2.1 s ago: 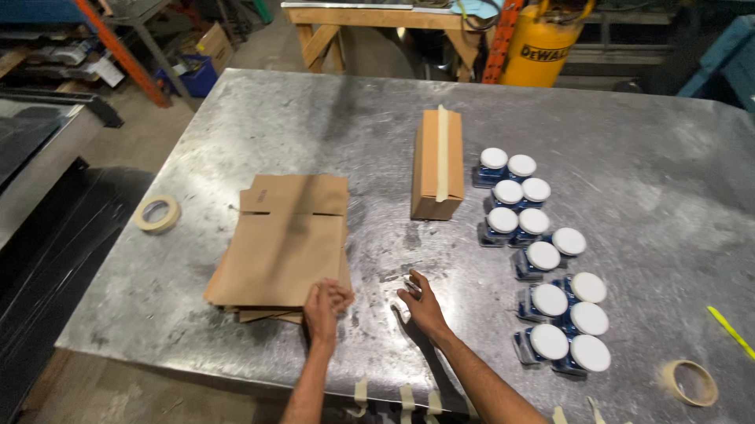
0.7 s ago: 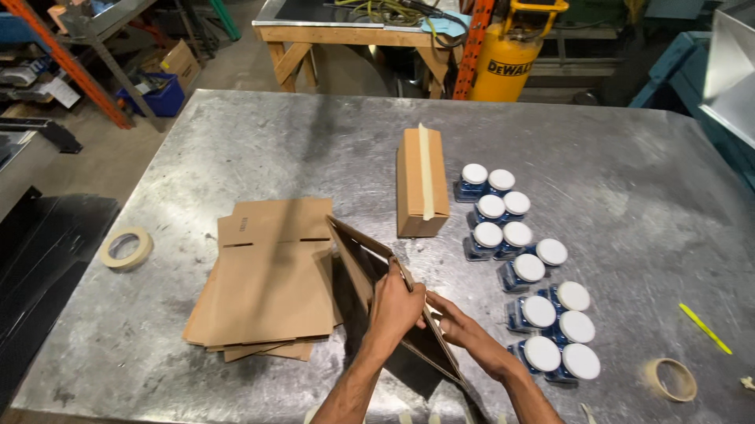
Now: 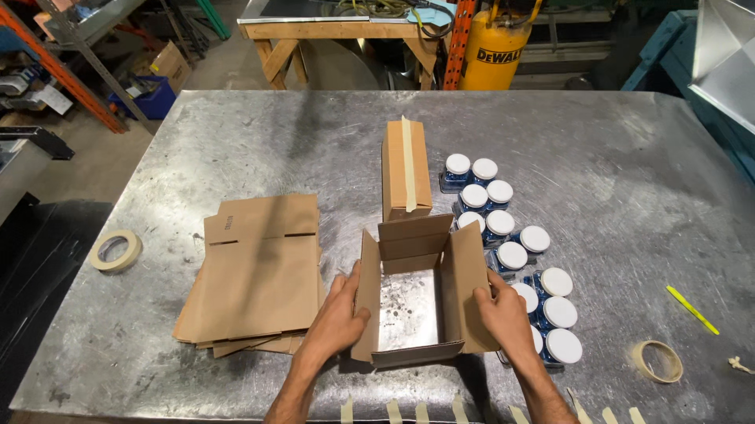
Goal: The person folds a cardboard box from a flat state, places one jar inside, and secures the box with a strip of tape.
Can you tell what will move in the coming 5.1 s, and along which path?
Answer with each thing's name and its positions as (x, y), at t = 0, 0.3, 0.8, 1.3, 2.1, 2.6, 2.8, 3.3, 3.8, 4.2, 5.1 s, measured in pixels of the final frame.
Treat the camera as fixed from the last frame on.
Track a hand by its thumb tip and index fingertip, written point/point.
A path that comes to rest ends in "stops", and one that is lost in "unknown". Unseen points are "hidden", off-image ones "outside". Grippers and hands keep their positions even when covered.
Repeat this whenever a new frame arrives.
cardboard box with printed stamp: (419, 294) (409, 291) (406, 289) stops
left hand: (366, 308)/(356, 260) (360, 304)/(347, 258) (341, 297)/(321, 267) (354, 328)/(366, 277) (362, 265)/(365, 229) (377, 267)/(376, 260) (385, 270)/(382, 258) (383, 268)/(381, 254) (388, 273)/(380, 252) (342, 255)/(339, 234) (391, 286)/(366, 263)
right hand: (484, 293)/(476, 271) (477, 296)/(466, 277) (473, 295)/(486, 270) (462, 363)/(450, 309) (440, 344)/(437, 328) (448, 318)/(473, 285) (453, 317)/(499, 278) (442, 326)/(479, 275) (419, 321)/(421, 296) (423, 318)/(422, 292) (420, 313)/(442, 279)

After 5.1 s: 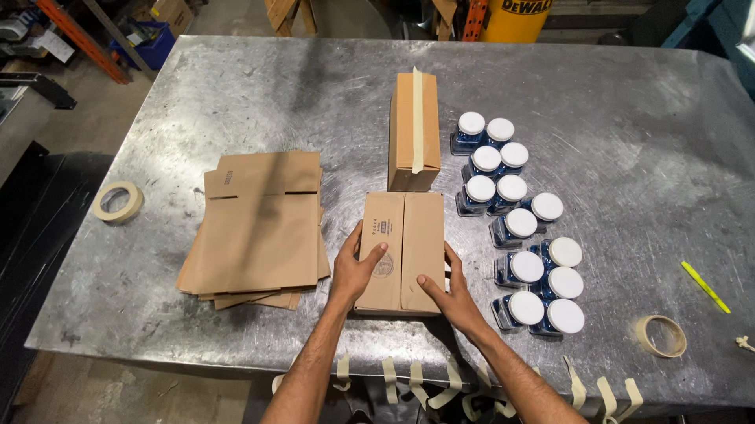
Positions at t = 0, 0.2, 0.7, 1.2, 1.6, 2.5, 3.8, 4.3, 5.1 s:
left hand: (391, 247)/(366, 222) (393, 244)/(370, 222) (393, 269)/(370, 234) (412, 287)/(373, 257) (399, 280)/(363, 255) (407, 290)/(369, 255) (416, 295)/(367, 251) stops
right hand: (418, 275)/(444, 242) (425, 275)/(451, 240) (426, 274)/(455, 257) (431, 275)/(457, 259) (422, 279)/(456, 261) (417, 280)/(453, 254) (410, 278)/(455, 255) (427, 299)/(456, 274) (422, 294)/(407, 278)

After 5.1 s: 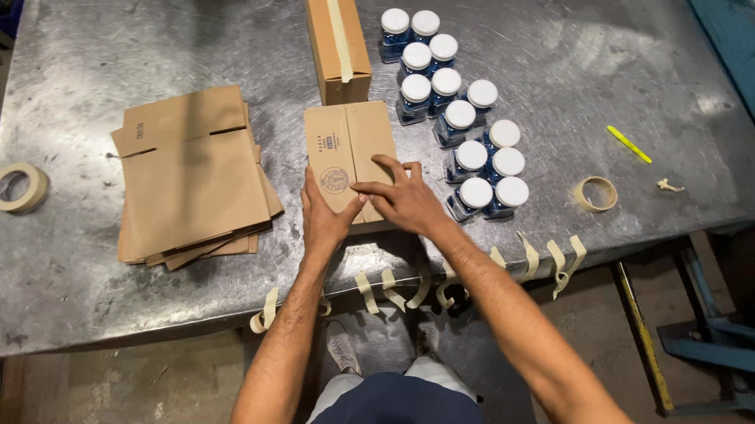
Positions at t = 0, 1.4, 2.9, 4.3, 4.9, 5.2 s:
left hand: (365, 200)/(307, 168) (371, 213)/(349, 184) (377, 217)/(353, 186) stops
right hand: (373, 199)/(355, 187) (365, 205)/(374, 155) (374, 201)/(401, 152) (376, 203)/(401, 172) stops

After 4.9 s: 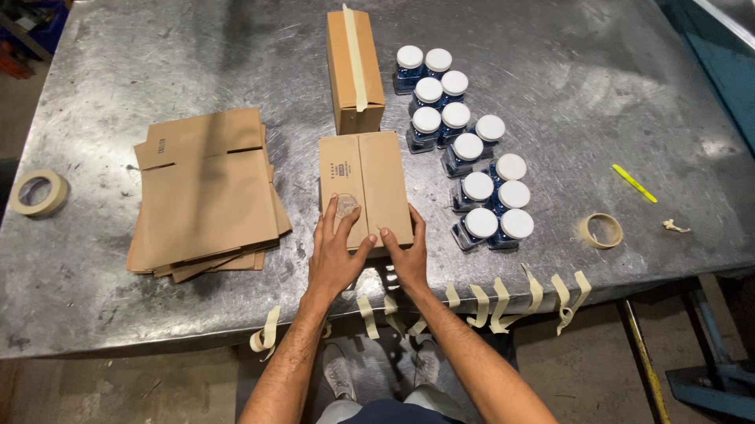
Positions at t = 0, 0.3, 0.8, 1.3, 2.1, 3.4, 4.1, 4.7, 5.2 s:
strip of masking tape: (534, 290) (534, 290) (534, 290) (534, 290) (534, 290) (534, 290) (543, 309) (622, 318) (560, 294)
left hand: (375, 238)/(359, 213) (377, 239)/(361, 214) (378, 242)/(377, 219) (375, 240)/(374, 219) (388, 240)/(379, 222) stops
right hand: (383, 228)/(410, 205) (380, 230)/(409, 203) (385, 231)/(413, 207) (404, 266)/(414, 235) (411, 248)/(412, 230) (539, 332)/(536, 329) (511, 329)/(509, 327) (608, 345)/(601, 334) (528, 277)/(519, 267)

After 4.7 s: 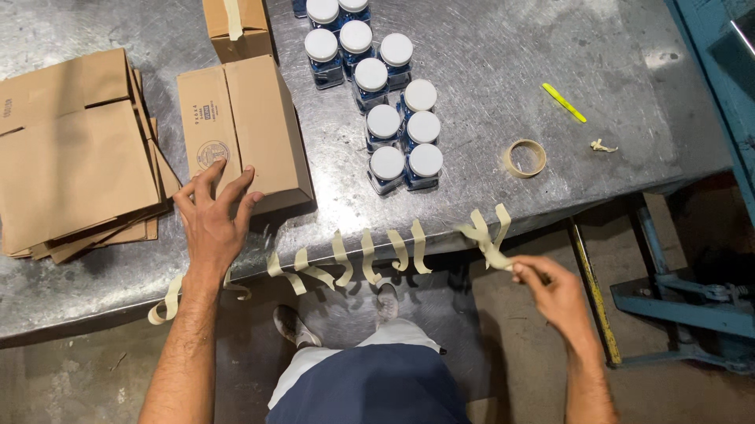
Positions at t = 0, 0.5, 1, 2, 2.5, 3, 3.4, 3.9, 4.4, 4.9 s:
strip of masking tape: (487, 249) (397, 231) (307, 167) (244, 91) (249, 99) (242, 89) (218, 78) (229, 82) (236, 83) (239, 87)
right hand: (516, 273)/(511, 263) (422, 214)/(414, 204) (290, 108)/(287, 101) (237, 84)/(235, 71) (244, 87)/(222, 62) (231, 66)/(232, 64) (216, 60)/(214, 60) (220, 67)/(227, 67) (226, 61)/(234, 64) (225, 67)/(229, 55)

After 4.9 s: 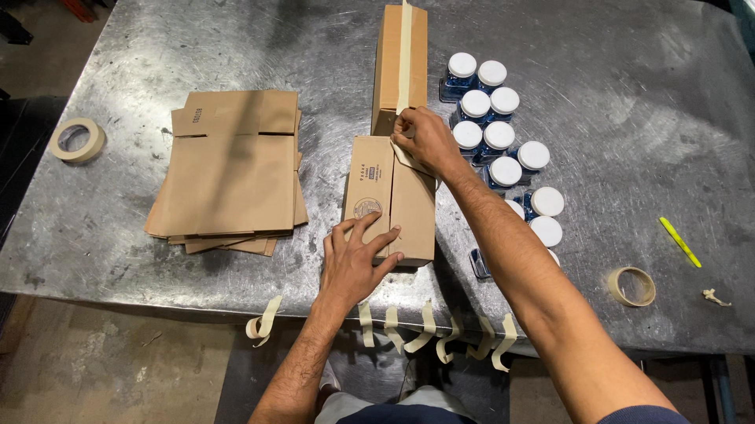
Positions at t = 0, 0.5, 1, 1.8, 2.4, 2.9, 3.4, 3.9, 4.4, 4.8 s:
strip of masking tape: (408, 161) (417, 176) (408, 170) (408, 174) (395, 197) (391, 205) (392, 203) stops
left hand: (400, 257)/(398, 235) (400, 255)/(397, 232) (376, 209)/(389, 195) (395, 178)/(398, 167) (394, 255)/(393, 257) (384, 268)/(393, 266) (384, 271)/(391, 268) (393, 262)/(398, 233) stops
right hand: (392, 137)/(397, 129) (406, 160)/(397, 139) (399, 152)/(397, 136) (411, 148)/(395, 133) (406, 150)/(397, 136) (406, 150)/(398, 137) (407, 151)/(398, 137) (407, 154)/(396, 140) (398, 152)/(397, 137) (388, 157)/(395, 137)

